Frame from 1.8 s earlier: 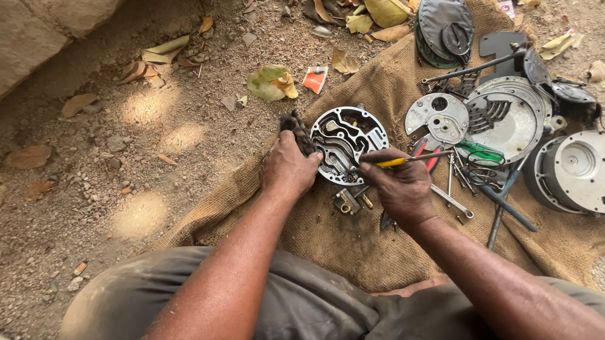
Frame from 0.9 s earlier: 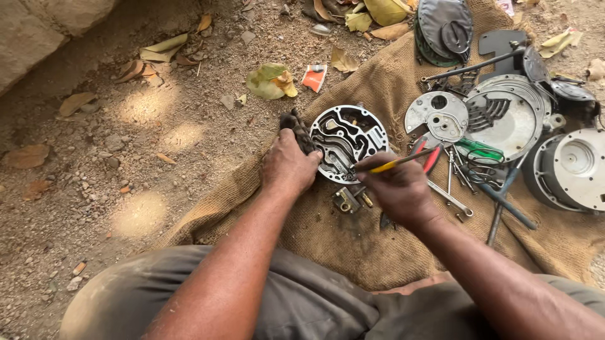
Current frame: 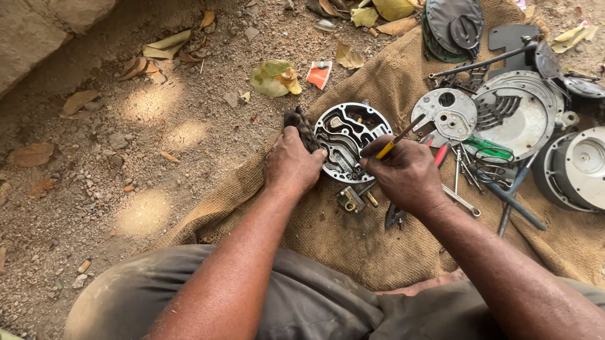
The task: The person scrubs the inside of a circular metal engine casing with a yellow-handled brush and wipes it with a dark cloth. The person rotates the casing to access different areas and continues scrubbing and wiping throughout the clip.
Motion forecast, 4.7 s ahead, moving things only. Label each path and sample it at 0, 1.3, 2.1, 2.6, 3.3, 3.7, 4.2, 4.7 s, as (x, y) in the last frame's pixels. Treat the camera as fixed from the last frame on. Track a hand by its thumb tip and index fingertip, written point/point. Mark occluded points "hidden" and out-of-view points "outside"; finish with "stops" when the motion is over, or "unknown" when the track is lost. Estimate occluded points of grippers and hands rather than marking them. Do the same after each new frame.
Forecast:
yellow-handled brush: (388, 149) (396, 151) (392, 150) (398, 148) (396, 147) (388, 152) (404, 136) (391, 137)
right hand: (365, 162)/(364, 159) (366, 162)/(364, 158) (370, 168)/(367, 162) (368, 165)/(365, 159) (368, 160)/(367, 153) (363, 163)/(360, 158) (374, 148)/(377, 145) (369, 151)/(369, 152)

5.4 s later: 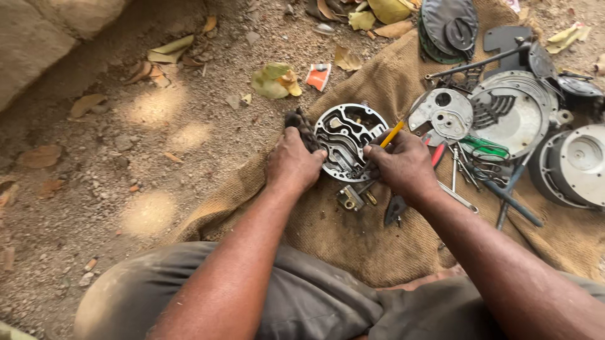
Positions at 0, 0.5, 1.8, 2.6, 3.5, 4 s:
yellow-handled brush: (393, 133) (381, 138) (375, 144) (372, 146) (375, 144) (369, 146)
right hand: (366, 147)/(370, 148) (358, 150)/(364, 155) (352, 158)/(354, 162) (351, 160)/(355, 163) (353, 157)/(359, 162) (350, 158)/(352, 162)

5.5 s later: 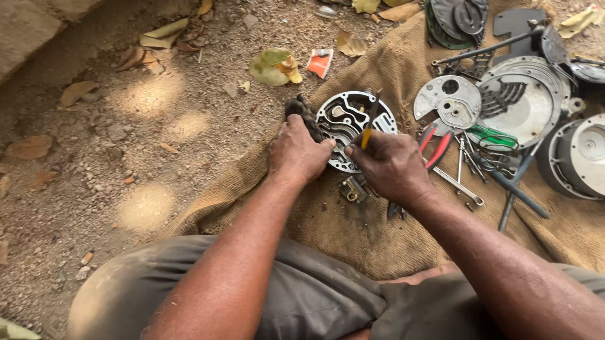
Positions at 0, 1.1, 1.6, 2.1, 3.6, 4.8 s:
yellow-handled brush: (367, 137) (379, 129) (366, 136) (374, 132) (384, 126) (380, 127)

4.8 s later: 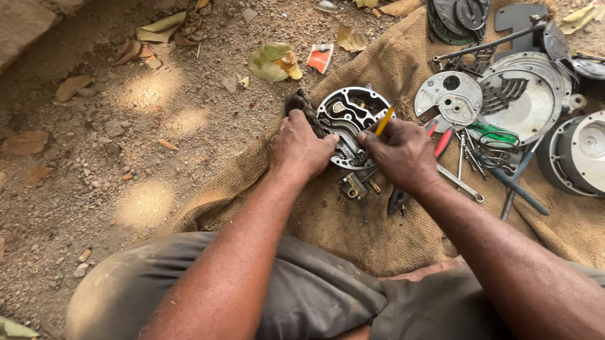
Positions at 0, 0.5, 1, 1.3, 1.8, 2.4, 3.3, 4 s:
yellow-handled brush: (385, 122) (400, 107) (397, 106) (392, 112) (383, 117) (367, 131) (373, 124) (396, 133)
right hand: (364, 136)/(367, 145) (374, 120)/(375, 131) (371, 119)/(373, 115) (367, 125)/(369, 121) (365, 133)/(363, 129) (354, 148)/(352, 142) (358, 142)/(358, 140) (365, 155)/(367, 146)

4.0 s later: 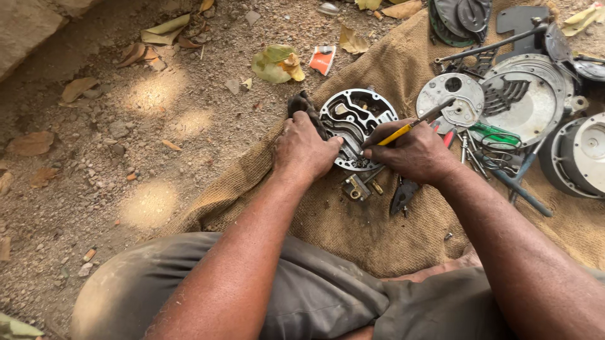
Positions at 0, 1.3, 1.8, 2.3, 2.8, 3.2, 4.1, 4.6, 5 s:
yellow-handled brush: (396, 134) (383, 137) (380, 140) (376, 147) (373, 145) (375, 137) (396, 125) (393, 130) (404, 137)
dark cloth: (305, 111) (307, 111) (307, 111) (306, 111) (306, 112) (307, 115) (297, 126) (293, 124) (321, 129)
left hand: (343, 140)/(298, 117) (339, 141)/(297, 116) (340, 142)/(298, 116) (341, 142)/(298, 117) (340, 143)/(299, 119) (315, 133)/(299, 122) (311, 160)/(283, 130) (301, 157)/(279, 129) (306, 162)/(298, 138)
right hand: (365, 156)/(368, 147) (357, 152)/(369, 151) (352, 145)/(365, 158) (347, 150)/(363, 162) (345, 148)/(356, 154) (351, 142)/(360, 147) (372, 152)/(377, 144) (373, 151)/(374, 147) (381, 154)/(380, 148)

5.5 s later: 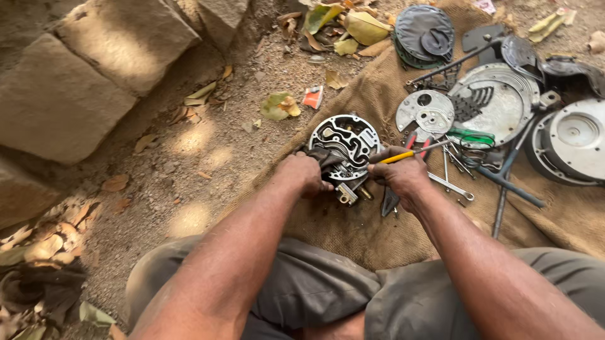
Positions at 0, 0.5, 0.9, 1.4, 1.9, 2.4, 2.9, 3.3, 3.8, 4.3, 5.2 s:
yellow-handled brush: (397, 158) (395, 154) (390, 156) (389, 154) (399, 136) (396, 135) (392, 130) (403, 115) (388, 157) (415, 160) (425, 168)
left hand: (331, 191)/(308, 166) (345, 202)/(309, 168) (353, 199)/(307, 163) (352, 198)/(306, 165) (353, 198)/(307, 163) (354, 198)/(307, 161) (353, 198)/(321, 158) (352, 194)/(317, 152) (346, 196)/(335, 154) (354, 193)/(304, 154) (354, 203)/(307, 162)
right hand: (369, 169)/(371, 161) (366, 166)/(369, 160) (363, 167)/(366, 161) (363, 166)/(365, 160) (371, 150)/(376, 149) (388, 152)/(400, 149) (386, 151)/(381, 121) (405, 110)/(399, 97) (401, 163)/(385, 162) (435, 152)/(433, 145) (449, 155)/(466, 159)

